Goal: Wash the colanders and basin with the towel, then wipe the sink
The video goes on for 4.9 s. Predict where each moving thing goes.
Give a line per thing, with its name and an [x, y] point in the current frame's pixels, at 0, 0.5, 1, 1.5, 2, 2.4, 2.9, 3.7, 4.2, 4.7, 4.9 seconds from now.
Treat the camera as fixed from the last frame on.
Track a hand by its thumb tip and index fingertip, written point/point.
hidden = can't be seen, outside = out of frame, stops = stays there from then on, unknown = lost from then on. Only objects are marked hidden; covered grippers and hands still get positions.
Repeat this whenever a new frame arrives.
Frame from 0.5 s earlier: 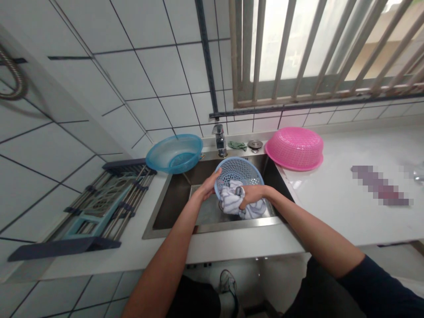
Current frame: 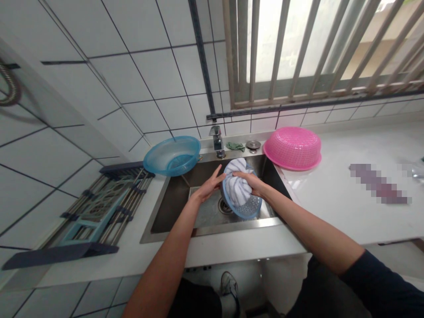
light blue perforated colander: [242, 193] [239, 193] [232, 197] [226, 193] [226, 187] [227, 193] [221, 190] [223, 188] [220, 184] [216, 194] [221, 189]
white striped towel: [238, 183] [233, 183] [239, 179] [237, 178] [242, 173] [239, 177] [239, 186] [236, 185] [236, 183] [236, 182] [241, 182]
left hand: [226, 173]/[223, 166] [228, 186]/[230, 168] [221, 189]/[232, 171] [224, 182]/[229, 167] [220, 172]/[222, 165] [223, 179]/[223, 163] [219, 177]/[225, 169] [221, 179]/[227, 165] [211, 177]/[220, 165] [209, 178]/[216, 169] [208, 177]/[215, 167]
right hand: [232, 175]/[231, 174] [229, 185]/[227, 180] [240, 176]/[241, 170] [237, 176]/[240, 171] [242, 170]/[247, 165] [238, 177]/[241, 171] [236, 182]/[239, 173] [234, 183]/[236, 175] [235, 179]/[238, 174] [237, 173]/[236, 164] [238, 175]/[239, 169]

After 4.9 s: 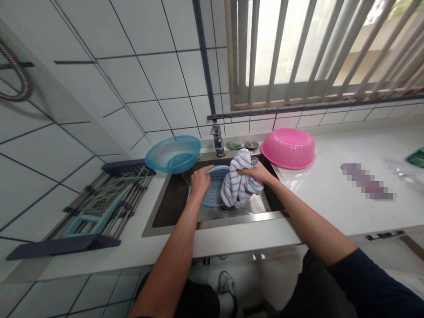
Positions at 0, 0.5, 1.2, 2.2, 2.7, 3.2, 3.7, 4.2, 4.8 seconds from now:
white striped towel: [240, 179] [244, 180] [242, 181] [240, 181] [247, 177] [240, 180] [249, 176] [240, 181] [244, 179]
left hand: [208, 175]/[214, 166] [209, 171]/[211, 164] [224, 171]/[226, 168] [217, 172]/[225, 164] [212, 169]/[212, 161] [213, 170]/[219, 162] [210, 170]/[209, 164] [213, 169]/[218, 162] [215, 172]/[213, 159]
right hand: [237, 172]/[238, 167] [239, 175]/[244, 173] [235, 176]/[242, 173] [235, 177]/[240, 175] [242, 169]/[246, 167] [236, 175]/[240, 173] [245, 168]/[247, 163] [236, 175]/[239, 173] [237, 175]/[243, 174]

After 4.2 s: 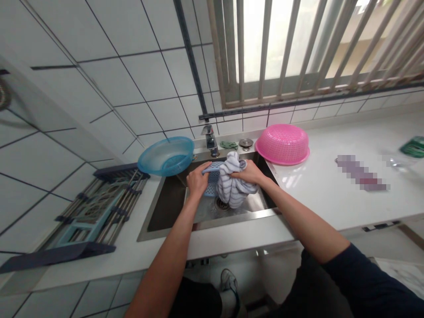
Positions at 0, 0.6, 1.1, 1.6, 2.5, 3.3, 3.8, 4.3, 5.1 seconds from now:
white striped towel: [234, 180] [238, 178] [239, 174] [241, 173] [253, 144] [244, 160] [231, 162] [217, 185] [223, 147]
left hand: [207, 170]/[212, 163] [209, 173]/[207, 160] [200, 170]/[201, 163] [201, 164]/[200, 168] [216, 182]/[220, 171] [218, 168]/[222, 175] unknown
right hand: [230, 174]/[233, 172] [231, 175]/[237, 173] [234, 171]/[236, 167] [234, 166]/[239, 164] [262, 135]/[262, 134] [236, 165]/[235, 157] [227, 177]/[229, 170] [215, 204]/[214, 197] [219, 159]/[224, 154]

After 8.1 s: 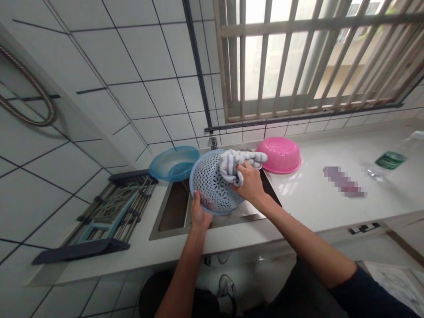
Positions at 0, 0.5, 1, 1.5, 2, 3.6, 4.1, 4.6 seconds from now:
light blue perforated colander: [217, 182] [220, 180] [223, 179] [214, 194] [209, 185] [207, 165] [221, 162] [197, 154]
white striped towel: [237, 164] [200, 200] [211, 194] [220, 188] [240, 171] [230, 217] [228, 226] [238, 219]
right hand: [232, 181]/[230, 173] [203, 224]/[198, 211] [218, 197]/[209, 188] [222, 187]/[217, 179] [239, 161]/[233, 154] [231, 206]/[229, 198] [225, 223]/[226, 221] [245, 188]/[239, 188]

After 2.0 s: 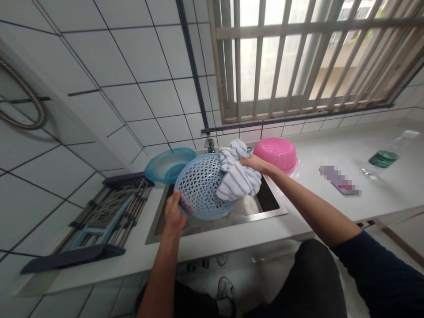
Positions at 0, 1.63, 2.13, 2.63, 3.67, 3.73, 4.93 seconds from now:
light blue perforated colander: [206, 186] [204, 166] [218, 162] [194, 155] [275, 138] [276, 138] [275, 153]
white striped towel: [237, 171] [228, 219] [226, 228] [236, 220] [255, 158] [255, 158] [240, 184]
left hand: [178, 189]/[187, 188] [172, 180]/[191, 171] [198, 177]/[205, 175] [159, 175]/[171, 161] [210, 189]/[212, 186] [210, 189]/[212, 185] [170, 177]/[174, 186]
right hand: [235, 162]/[230, 155] [228, 207]/[226, 200] [222, 224]/[223, 223] [242, 189]/[236, 189] [266, 145]/[268, 149] [267, 145]/[269, 150] [237, 173]/[238, 173]

